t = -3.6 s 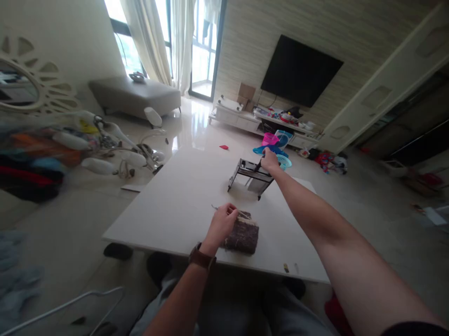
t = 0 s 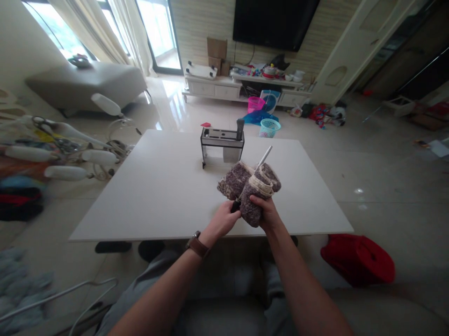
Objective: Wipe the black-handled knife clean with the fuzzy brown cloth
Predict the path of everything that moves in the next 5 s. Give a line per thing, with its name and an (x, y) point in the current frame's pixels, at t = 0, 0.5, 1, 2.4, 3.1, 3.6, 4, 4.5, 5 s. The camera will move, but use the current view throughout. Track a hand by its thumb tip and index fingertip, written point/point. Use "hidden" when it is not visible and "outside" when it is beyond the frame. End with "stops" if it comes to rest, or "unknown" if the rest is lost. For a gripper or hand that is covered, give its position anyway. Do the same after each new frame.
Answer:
black-handled knife-like steel rod: (257, 168) (266, 173) (249, 195) (248, 185) (249, 190) (246, 191) (248, 186) (248, 185) (246, 193)
fuzzy brown cloth: (250, 189) (254, 186) (276, 182) (269, 186) (253, 186) (275, 183) (245, 189) (245, 189) hidden
left hand: (242, 212)/(239, 217) (239, 211)/(237, 216) (227, 207)/(225, 210) (224, 202)/(223, 204) (227, 205)/(227, 206) (224, 203)/(223, 206) (227, 203)/(227, 204) (227, 205)/(228, 205) (226, 203)/(223, 206)
right hand: (248, 196)/(252, 187) (249, 188)/(258, 180) (279, 178)/(278, 173) (264, 182)/(269, 176) (246, 185)/(254, 180) (270, 177)/(277, 173) (242, 189)/(245, 182) (238, 193)/(243, 184) unknown

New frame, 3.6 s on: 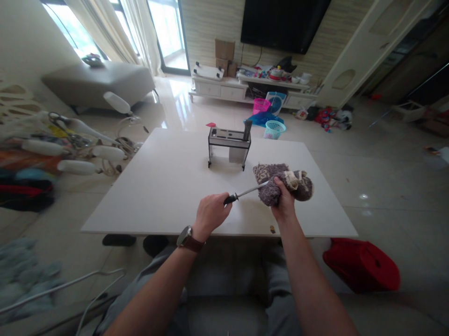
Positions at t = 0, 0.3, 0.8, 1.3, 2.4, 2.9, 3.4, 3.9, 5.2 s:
fuzzy brown cloth: (281, 184) (251, 188) (250, 188) hidden (249, 190) (249, 190) (253, 189) (287, 186) (295, 186)
right hand: (276, 178)/(282, 174) (248, 188)/(251, 182) (243, 192)/(248, 184) unknown

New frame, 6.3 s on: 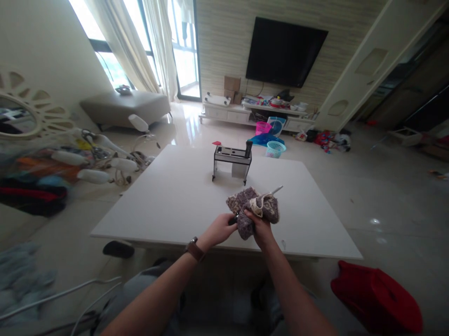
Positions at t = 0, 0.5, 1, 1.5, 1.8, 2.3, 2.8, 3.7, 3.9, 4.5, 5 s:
black-handled knife-like steel rod: (255, 205) (253, 193) (256, 194) (256, 195) (255, 193) (254, 193) (255, 193) (247, 200) (246, 201) (252, 194) (251, 196)
fuzzy brown cloth: (253, 208) (249, 195) (253, 199) (253, 199) (252, 197) (251, 196) (252, 196) (264, 196) (277, 197) (249, 198) (248, 199)
left hand: (241, 224)/(241, 226) (239, 208)/(239, 212) (241, 211)/(240, 216) (241, 212)/(240, 216) (241, 211)/(241, 214) (240, 208)/(239, 212) (240, 209)/(240, 213) (229, 208)/(227, 211) (226, 206)/(224, 210) (229, 205)/(229, 208) (230, 207)/(230, 210)
right hand: (245, 210)/(249, 204) (243, 195)/(248, 191) (245, 198)/(250, 194) (246, 198)/(250, 194) (245, 197)/(250, 193) (244, 195)/(248, 191) (245, 196)/(249, 192) (260, 191)/(263, 187) (271, 190)/(275, 187) (241, 197)/(246, 193) (241, 197)/(245, 194)

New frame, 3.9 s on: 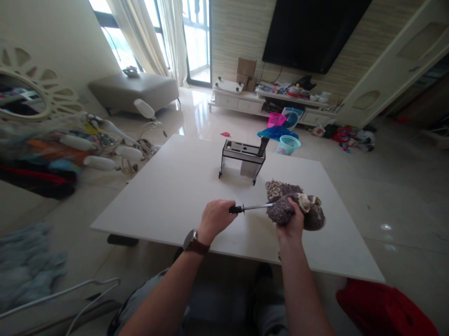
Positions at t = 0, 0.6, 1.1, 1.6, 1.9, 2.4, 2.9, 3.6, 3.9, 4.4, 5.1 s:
black-handled knife-like steel rod: (257, 207) (265, 200) (262, 202) stops
fuzzy brown cloth: (293, 205) (261, 205) (259, 206) stops
right hand: (287, 198)/(291, 193) (252, 203)/(258, 198) (252, 203)/(256, 199) stops

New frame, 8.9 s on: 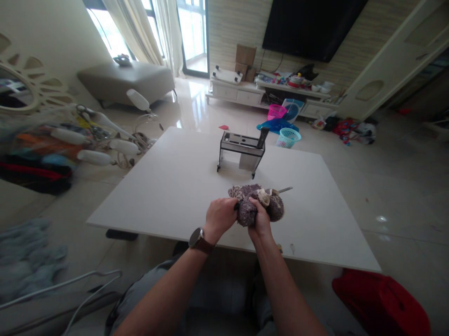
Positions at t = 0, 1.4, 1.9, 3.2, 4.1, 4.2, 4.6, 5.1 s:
fuzzy brown cloth: (256, 203) (256, 203) (256, 203) (256, 204) (256, 204) (256, 204) (259, 201) (297, 199)
right hand: (250, 197)/(252, 194) (250, 198)/(252, 194) (250, 198)/(252, 194) (250, 198)/(253, 194) (250, 198)/(252, 195) (250, 198)/(251, 194) (252, 196)/(254, 193) (292, 191)/(294, 187)

